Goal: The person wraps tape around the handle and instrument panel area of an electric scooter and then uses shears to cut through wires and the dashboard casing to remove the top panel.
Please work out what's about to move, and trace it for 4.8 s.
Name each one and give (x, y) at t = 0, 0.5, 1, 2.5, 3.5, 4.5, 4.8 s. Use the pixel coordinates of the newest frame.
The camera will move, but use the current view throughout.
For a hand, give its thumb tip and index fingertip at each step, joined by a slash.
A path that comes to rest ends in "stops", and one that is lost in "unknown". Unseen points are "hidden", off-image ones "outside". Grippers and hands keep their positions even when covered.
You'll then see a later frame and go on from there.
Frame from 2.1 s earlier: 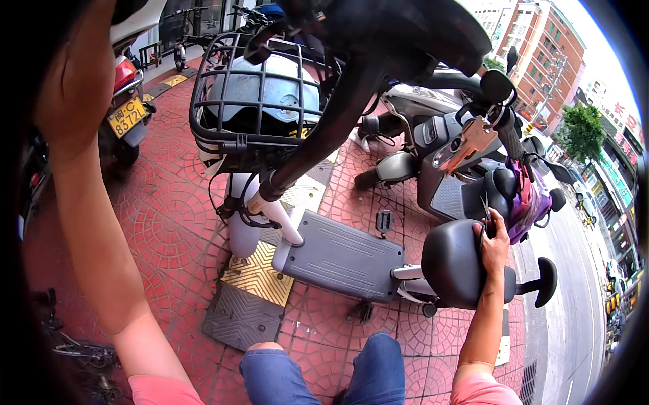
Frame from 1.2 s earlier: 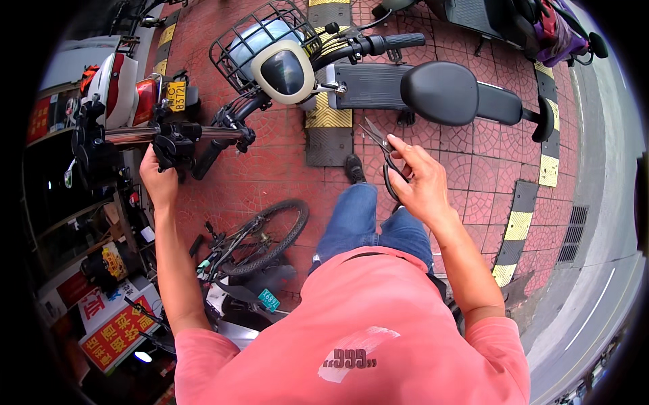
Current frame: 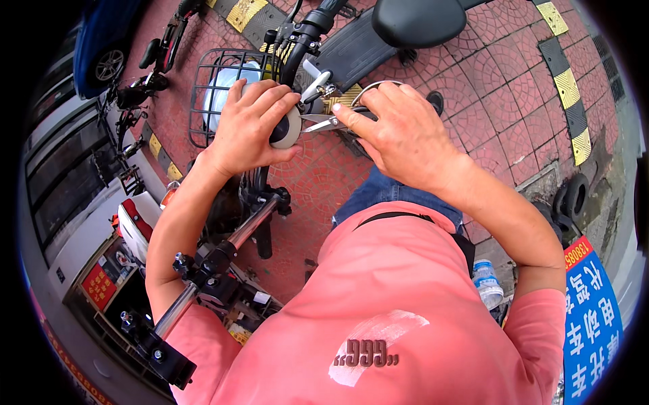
black-handled metal scissors: (338, 122) (337, 122) (338, 121) (335, 109) (322, 110) (317, 115) (313, 115)
left hand: (291, 144)/(297, 94) (293, 142)/(297, 93) (302, 133)/(294, 94) (300, 124)/(277, 94) (298, 112)/(250, 69) (296, 118)/(249, 77) (295, 124)/(253, 78)
right hand: (364, 134)/(341, 111) (366, 131)/(342, 111) (367, 134)/(344, 114) (366, 121)/(343, 98) (340, 124)/(327, 104) (333, 133)/(322, 108) (330, 137)/(319, 109)

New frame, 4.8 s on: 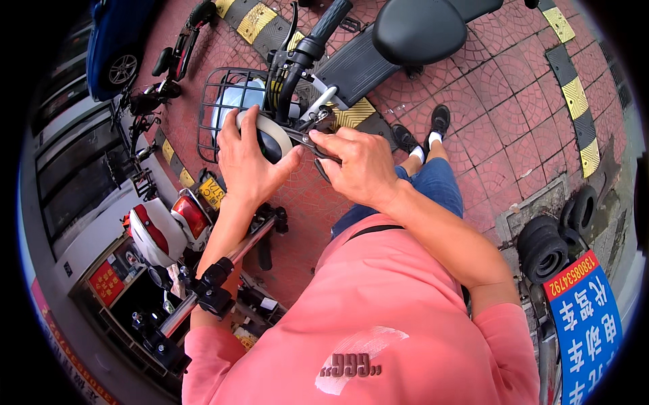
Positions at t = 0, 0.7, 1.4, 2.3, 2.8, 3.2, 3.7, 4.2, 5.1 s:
black-handled metal scissors: (308, 141) (304, 143) (304, 144) (305, 145) (351, 164) (329, 162) (321, 165) (325, 154) (318, 156)
left hand: (293, 148)/(253, 104) (292, 156)/(251, 109) (293, 155)/(254, 110) (292, 136)/(278, 129) (298, 116)/(283, 118) (306, 112)/(290, 111) (303, 122)/(289, 114) (302, 123)/(292, 115) (296, 125)/(285, 118)
right hand: (325, 161)/(314, 135) (323, 162)/(312, 137) (323, 162)/(310, 138) (323, 162)/(310, 138) (367, 182)/(357, 162) (359, 170)/(338, 158) (354, 173)/(329, 161) (360, 157)/(333, 150) (345, 154)/(322, 151)

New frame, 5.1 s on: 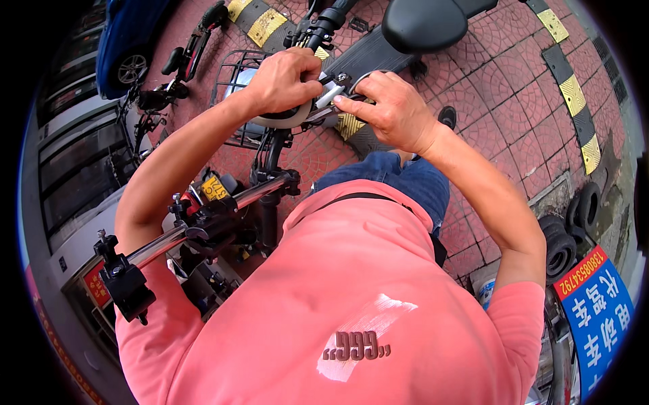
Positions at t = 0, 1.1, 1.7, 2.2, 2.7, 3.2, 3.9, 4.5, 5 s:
black-handled metal scissors: (334, 109) (331, 114) (323, 115) (324, 111) (328, 112) (327, 107) (329, 94) (326, 91) (323, 89)
left hand: (312, 85)/(302, 77) (313, 86)/(301, 80) (314, 83)/(301, 77) (312, 84)/(301, 76) (317, 81)/(305, 74) (312, 73)/(299, 72) (315, 65)/(307, 61) (276, 26)/(268, 24) (307, 77)/(301, 74)
right hand: (361, 110)/(339, 103) (353, 119)/(337, 110) (347, 119)/(329, 109) (346, 116)/(330, 107) (354, 114)/(333, 105) (354, 106)/(330, 96) (362, 95)/(328, 91) (305, 62)/(304, 45) (334, 109)/(322, 96)

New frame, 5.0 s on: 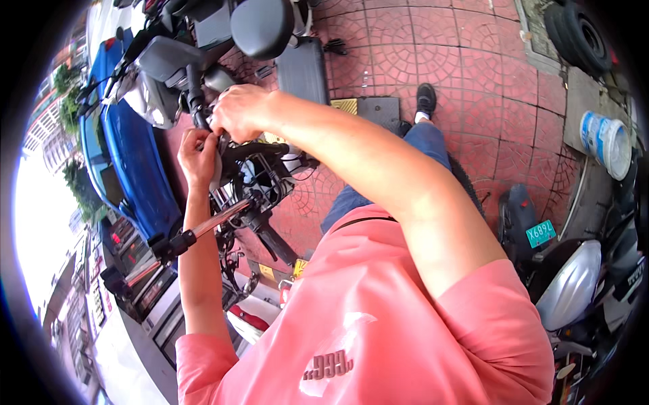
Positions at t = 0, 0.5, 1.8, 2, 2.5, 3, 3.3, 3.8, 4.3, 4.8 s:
black-handled metal scissors: (216, 130) (213, 131) (216, 131) (269, 84) (228, 150) (218, 146) (214, 145) (210, 140) (212, 137) (227, 96)
left hand: (212, 134)/(209, 137) (202, 143)/(202, 134) (202, 125)/(201, 132) (201, 131)/(198, 140) stops
right hand: (233, 131)/(224, 133) (222, 117)/(209, 118) (234, 121)/(226, 120) (281, 79)/(268, 73) (248, 142)/(236, 135) (233, 138)/(221, 129) (228, 137)/(220, 128) (222, 127)/(218, 124) (231, 119)/(224, 121) (250, 93)/(227, 91)

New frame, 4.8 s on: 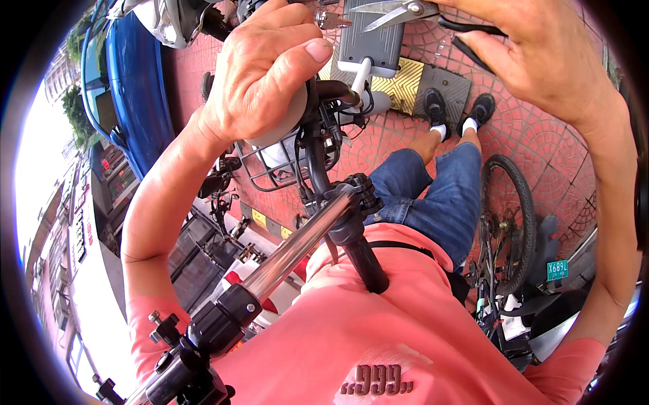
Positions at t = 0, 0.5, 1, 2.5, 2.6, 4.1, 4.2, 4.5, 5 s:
black-handled metal scissors: (415, 8) (366, 68) (356, 78) (360, 86) (358, 82) (344, 66) (345, 65) (336, 69) (333, 75)
left hand: (324, 50)/(298, 67) (321, 44)/(301, 65) (318, 44)/(298, 66) (305, 40)/(295, 62) (304, 40)/(295, 62) (315, 60)/(295, 72) (309, 57)/(291, 71) (295, 130)/(237, 86) (328, 118)/(228, 89)
right hand: (464, 33)/(428, 2) (414, 103)/(418, 59) (402, 108)/(406, 63) (422, 97)/(380, 63) (418, 90)/(376, 58) (386, 47)/(339, 49) (388, 49)/(340, 51) (384, 46)/(334, 56) (373, 52)/(323, 67)

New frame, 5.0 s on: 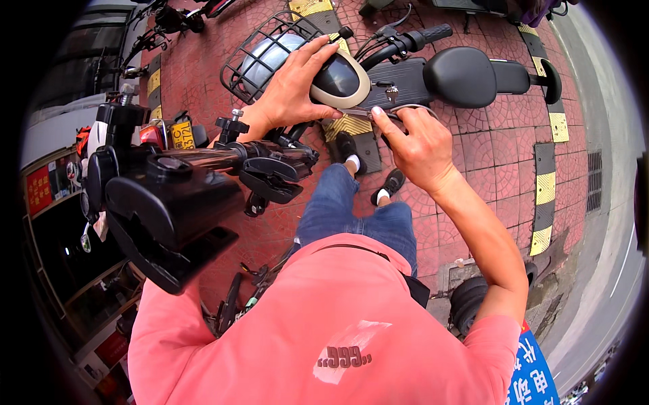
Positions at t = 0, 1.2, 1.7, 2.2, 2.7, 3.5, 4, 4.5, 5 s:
left hand: (336, 115)/(336, 43) (349, 111)/(334, 39) (348, 112)/(333, 41) (347, 110)/(331, 40) (345, 105)/(326, 36) (347, 108)/(327, 33) (355, 113)/(337, 44) (348, 116)/(324, 41) (348, 116)/(324, 46)

